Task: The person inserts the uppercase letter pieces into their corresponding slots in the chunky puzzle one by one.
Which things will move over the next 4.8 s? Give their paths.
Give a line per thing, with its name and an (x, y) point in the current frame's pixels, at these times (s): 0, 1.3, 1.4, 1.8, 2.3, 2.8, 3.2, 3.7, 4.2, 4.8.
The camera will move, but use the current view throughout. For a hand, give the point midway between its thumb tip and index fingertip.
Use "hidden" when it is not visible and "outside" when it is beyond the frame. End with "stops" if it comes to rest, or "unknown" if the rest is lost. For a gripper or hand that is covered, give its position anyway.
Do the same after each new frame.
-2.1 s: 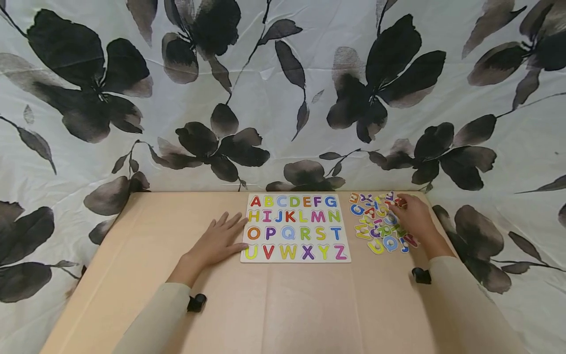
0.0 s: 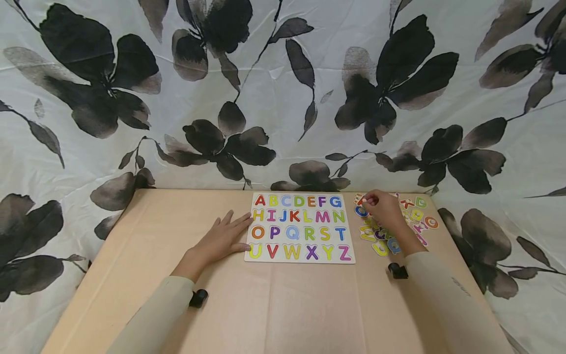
red letter A piece: (363, 201) (270, 199) (264, 198) (258, 200) stops
right hand: (365, 202) (270, 198) (265, 198) (257, 199) (257, 201) (263, 198) (291, 194) (347, 195) (399, 202) (418, 215)

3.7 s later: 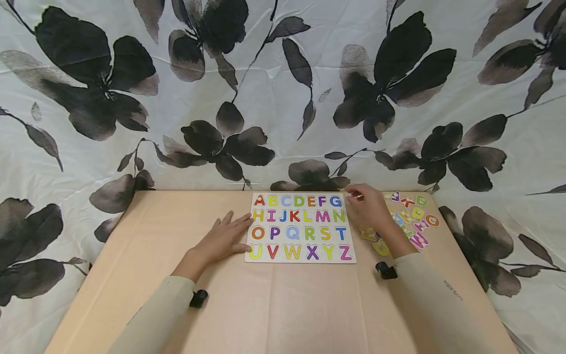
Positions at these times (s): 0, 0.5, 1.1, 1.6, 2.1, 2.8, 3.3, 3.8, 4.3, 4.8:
yellow letter B piece: (418, 213) (418, 213) (418, 212) (418, 212) (409, 211) (371, 209) (339, 204) (308, 204) (279, 200) (271, 201)
right hand: (346, 194) (399, 201) (419, 213) (419, 214) (412, 212) (373, 211) (342, 206) (308, 203) (277, 199) (270, 201)

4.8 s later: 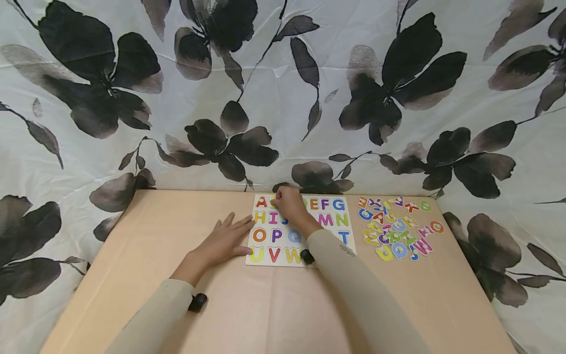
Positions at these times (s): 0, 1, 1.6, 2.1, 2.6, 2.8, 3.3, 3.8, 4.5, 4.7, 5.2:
light blue letter C piece: (400, 226) (400, 226) (400, 226) (400, 226) (400, 226) (399, 220) (400, 231) (386, 227) (348, 215) (337, 212) (302, 205)
right hand: (272, 202) (284, 202) (328, 212) (385, 216) (396, 220) (395, 221) (401, 231) (387, 226) (349, 215) (337, 212) (300, 205)

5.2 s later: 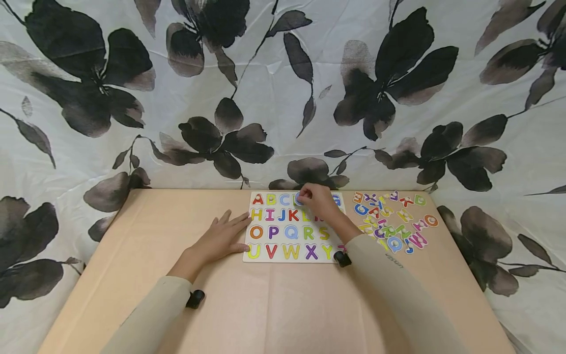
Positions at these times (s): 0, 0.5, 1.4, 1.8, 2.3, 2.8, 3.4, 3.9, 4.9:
light blue letter C piece: (299, 199) (284, 197) stops
right hand: (297, 199) (281, 197) (284, 196) (303, 196) (333, 201) (382, 199) (419, 199) (420, 201) (421, 207)

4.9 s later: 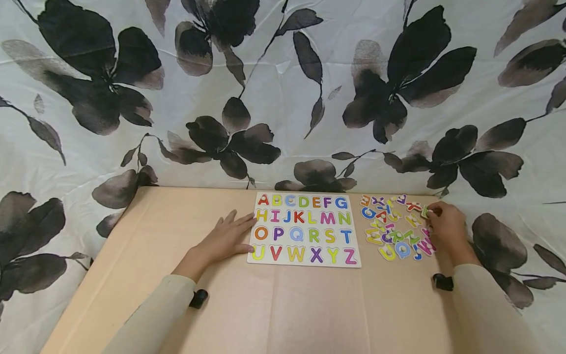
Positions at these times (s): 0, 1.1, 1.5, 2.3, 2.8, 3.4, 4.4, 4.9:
green letter D piece: (425, 212) (373, 207) (350, 210) (304, 202) stops
right hand: (430, 211) (375, 207) (352, 210) (302, 199) (299, 202) (301, 198) (360, 202) (400, 211)

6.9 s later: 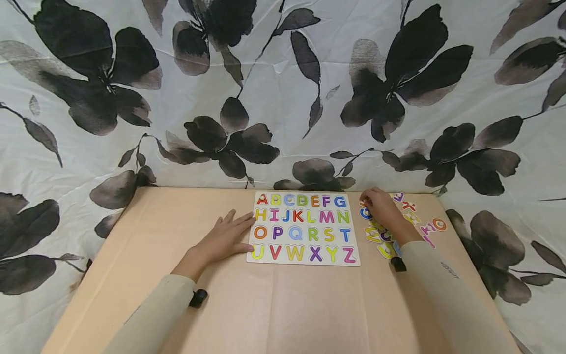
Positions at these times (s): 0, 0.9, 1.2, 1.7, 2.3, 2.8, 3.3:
orange letter E piece: (363, 200) (349, 199) (339, 198) (324, 196) (314, 199) stops
right hand: (363, 202) (348, 200) (339, 199) (323, 198) (312, 200) (311, 201) (321, 199)

